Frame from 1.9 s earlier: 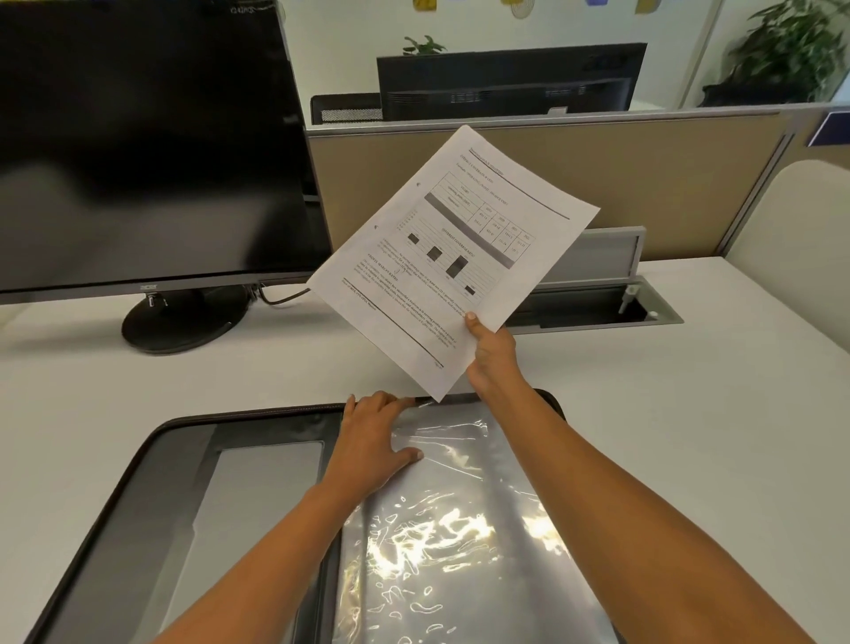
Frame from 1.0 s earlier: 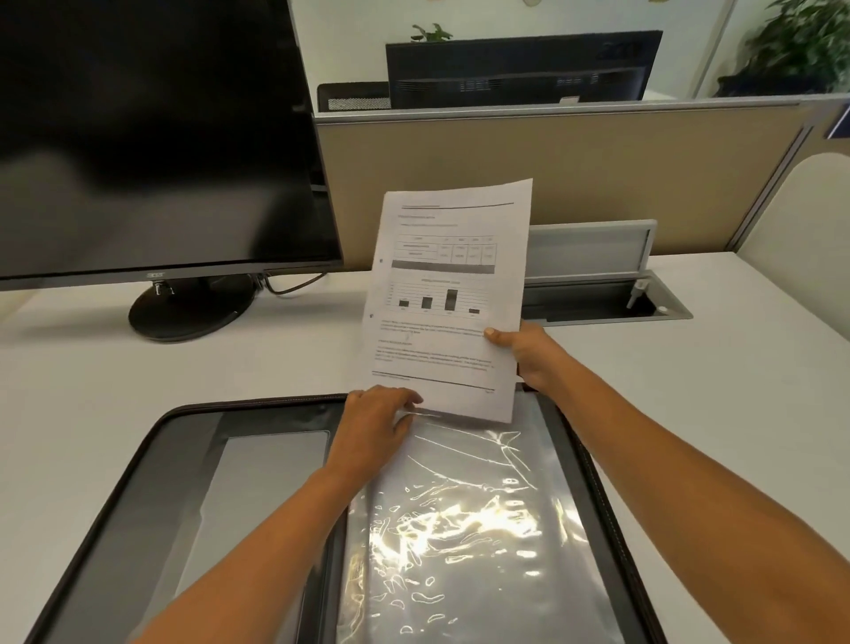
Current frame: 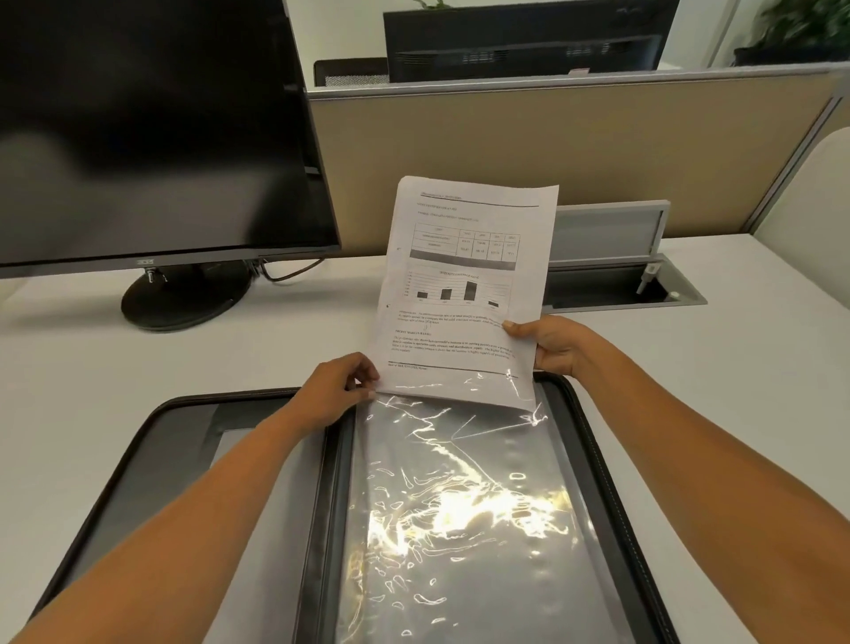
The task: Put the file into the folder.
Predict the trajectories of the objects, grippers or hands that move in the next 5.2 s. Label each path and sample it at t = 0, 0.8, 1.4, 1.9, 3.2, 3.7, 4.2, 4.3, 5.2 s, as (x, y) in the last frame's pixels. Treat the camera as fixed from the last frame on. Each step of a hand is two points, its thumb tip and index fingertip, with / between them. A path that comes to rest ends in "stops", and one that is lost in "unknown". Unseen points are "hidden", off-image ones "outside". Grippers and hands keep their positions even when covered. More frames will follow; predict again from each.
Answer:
printed paper document: (465, 289) (446, 344) (441, 370) (445, 408) (452, 458) (456, 521) (460, 565) (464, 592) outside
left hand: (374, 393)/(377, 381) (358, 349)/(354, 337) (365, 380)/(363, 372) (362, 356)/(363, 349) (383, 351)/(379, 348) (394, 382)/(382, 365) (475, 541)/(446, 452) (479, 535)/(447, 451) (479, 531)/(450, 450)
right hand: (501, 333)/(493, 320) (491, 368)/(486, 354) (494, 326)/(487, 321) (494, 345)/(491, 347) (490, 337)/(493, 339) (435, 370)/(455, 380) (409, 389)/(427, 383) (405, 393)/(427, 390) (408, 418)/(428, 405)

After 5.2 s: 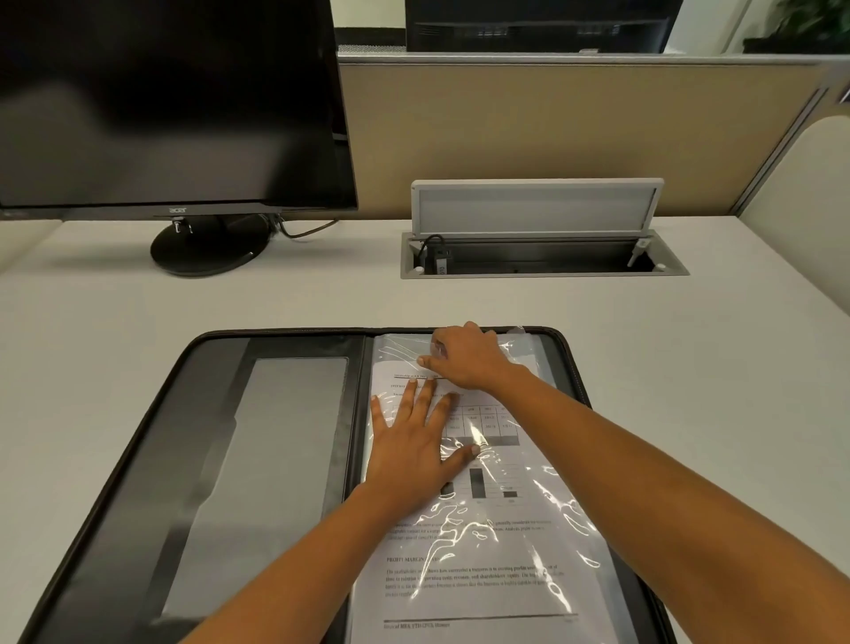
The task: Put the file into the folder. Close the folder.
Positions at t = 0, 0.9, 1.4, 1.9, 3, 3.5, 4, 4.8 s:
printed paper document: (475, 489) (485, 615) (485, 615) (485, 615) (485, 615) hidden hidden hidden
blue and black zip folder: (349, 471) (349, 471) (349, 471) (361, 431) (446, 423) (481, 393) (475, 406) (493, 394)
left hand: (476, 440)/(454, 380) (351, 537)/(310, 469) (177, 540)/(125, 529) (162, 496)/(116, 481) (455, 422)/(462, 387) (336, 552)/(348, 523) (351, 627)/(344, 595) (347, 614)/(363, 605)
right hand: (418, 354)/(435, 346) (505, 480)/(515, 435) (542, 521)/(571, 466) (526, 472)/(554, 426) (504, 384)/(451, 363) (596, 496)/(591, 471) (519, 530)/(547, 474) (423, 629)/(445, 610)

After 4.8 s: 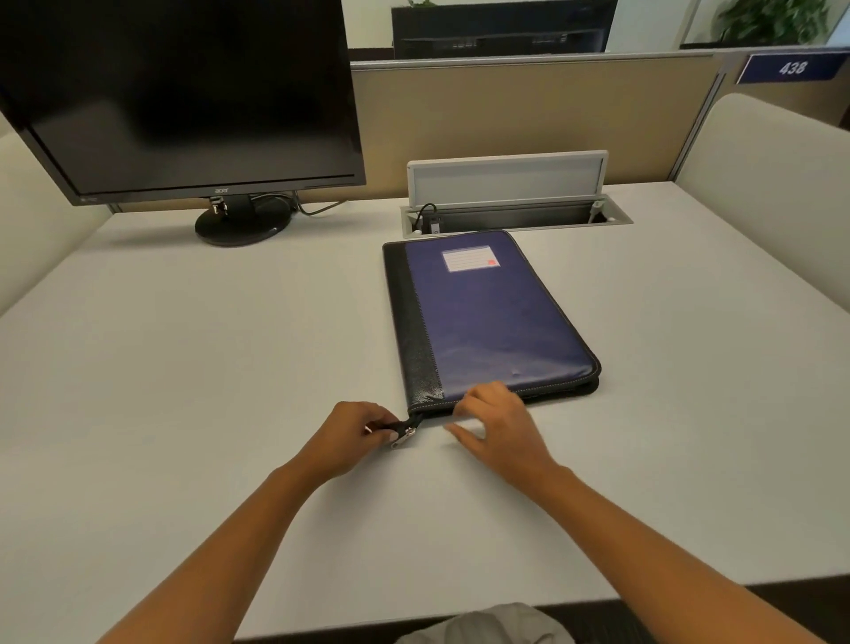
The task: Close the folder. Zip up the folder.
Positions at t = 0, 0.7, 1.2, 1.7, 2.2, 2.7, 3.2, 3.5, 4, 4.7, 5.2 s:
blue and black zip folder: (483, 319) (481, 322) (481, 322) (481, 321) (481, 319) (479, 319) (474, 319) (465, 324) (460, 327) (455, 330) (451, 329)
left hand: (389, 431)/(400, 428) (395, 433)/(404, 431) (386, 425)/(394, 425) (378, 413)/(384, 414) (469, 405)/(458, 357) (472, 396)/(458, 353) (461, 398)/(451, 355) (448, 399)/(433, 365) (496, 413)/(486, 369) (533, 401)/(522, 361) (529, 403)/(518, 364)
right hand: (443, 422)/(457, 419) (414, 428)/(418, 438) (434, 409)/(443, 429) (545, 387)/(547, 405) (540, 389)/(545, 414) (546, 393)/(548, 415) (592, 390)/(599, 415) (579, 391)/(604, 417) (575, 395)/(573, 407) (575, 393)/(566, 394) (569, 379)/(565, 382)

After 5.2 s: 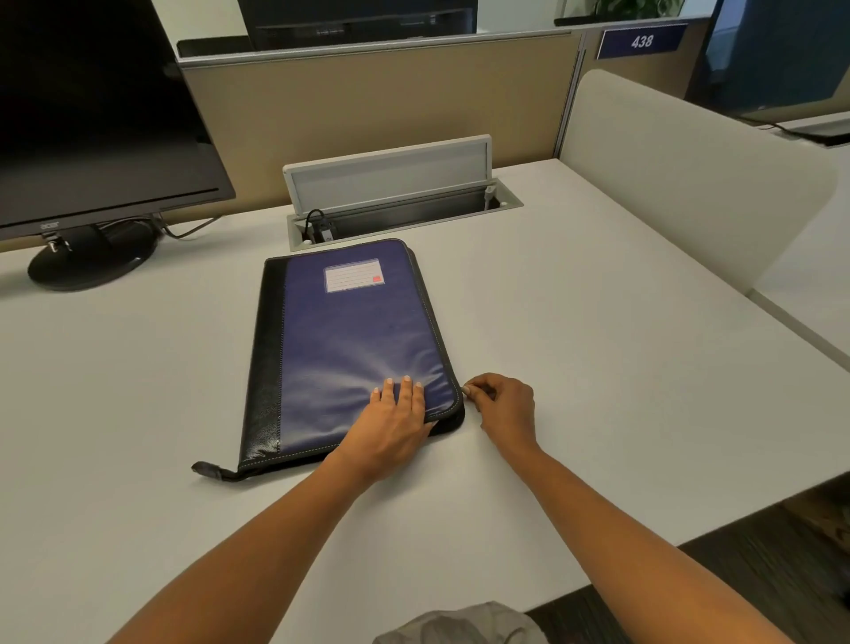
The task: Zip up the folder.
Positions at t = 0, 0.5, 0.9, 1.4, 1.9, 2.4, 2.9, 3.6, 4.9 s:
blue and black zip folder: (348, 348) (347, 351) (340, 354) (330, 355) (327, 356) (303, 349) (285, 345) (261, 331) (202, 308)
left hand: (429, 420)/(416, 377) (452, 415)/(420, 372) (440, 420)/(408, 370) (423, 429)/(393, 382) (429, 425)/(392, 377) (385, 410)/(357, 379) (338, 395)/(320, 388) (283, 380)/(278, 361) (81, 398)/(120, 356)
right hand: (468, 384)/(465, 387) (468, 397)/(464, 398) (452, 410)/(447, 412) (438, 398)/(437, 402) (435, 403)/(430, 399) (397, 405)/(395, 400) (350, 400)/(353, 399) (318, 355)/(326, 351) (157, 349)/(166, 357)

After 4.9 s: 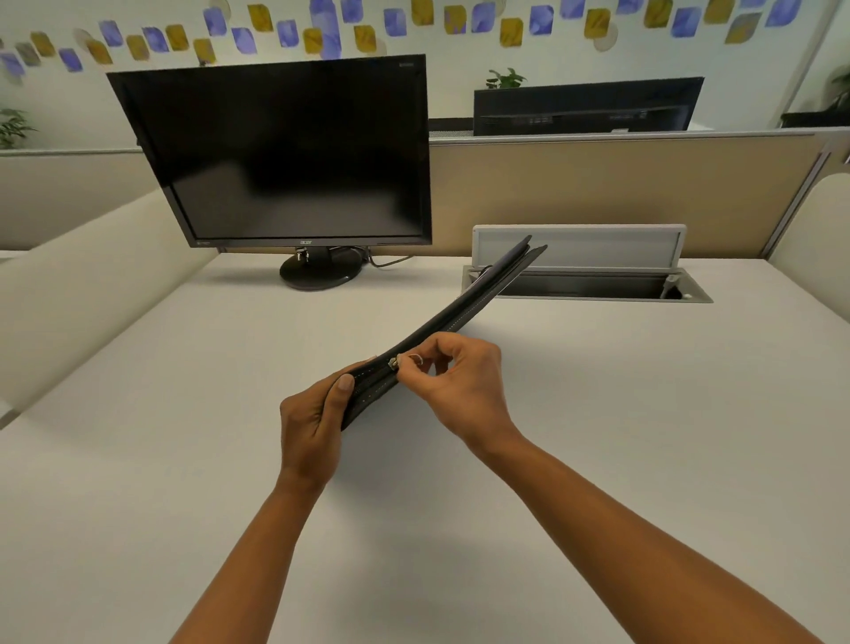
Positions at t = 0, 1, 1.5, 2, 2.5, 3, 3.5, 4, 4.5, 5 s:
blue and black zip folder: (432, 332) (418, 352) (414, 362) (418, 361) (419, 359) (417, 361) (415, 359) (417, 366) (416, 370) (399, 376)
left hand: (343, 374)/(364, 351) (323, 395)/(359, 373) (377, 404)/(375, 374) (395, 370)/(375, 372) (389, 369)/(372, 371) (389, 370)/(371, 379) (385, 363)/(365, 374) (372, 364)/(366, 364) (415, 363)/(392, 369) (406, 358)/(385, 364)
right hand: (395, 354)/(400, 362) (426, 341)/(434, 347) (419, 357)/(421, 363) (420, 371)/(423, 374) (415, 376)/(415, 380) (389, 398)/(393, 398) (426, 365)/(424, 368) (481, 334)/(483, 340) (469, 342)/(469, 348) (528, 327)/(527, 331)

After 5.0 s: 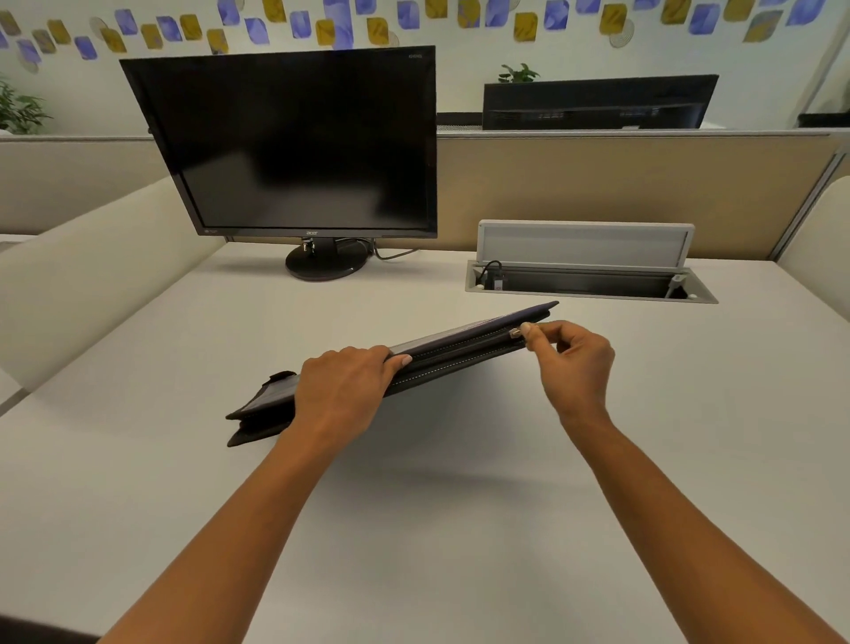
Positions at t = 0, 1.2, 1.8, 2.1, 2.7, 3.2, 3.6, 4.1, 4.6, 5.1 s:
blue and black zip folder: (398, 365) (357, 386) (345, 383) (345, 382) (347, 386) (342, 388) (333, 393) (324, 388) (339, 396) (332, 375)
left hand: (406, 347)/(385, 353) (488, 352)/(466, 349) (472, 342)/(453, 345) (477, 349)/(461, 343) (493, 353)/(459, 356) (477, 352)/(444, 369) (458, 373)/(430, 391) (470, 349)/(449, 344) (490, 343)/(460, 351) (434, 329)/(417, 339)
right hand: (528, 320)/(527, 324) (514, 364)/(519, 366) (536, 338)/(533, 353) (528, 339)/(526, 354) (499, 365)/(504, 373) (531, 343)/(526, 356) (538, 343)/(528, 353) (525, 340)/(517, 350) (513, 331)/(507, 340) (478, 302)/(476, 313)

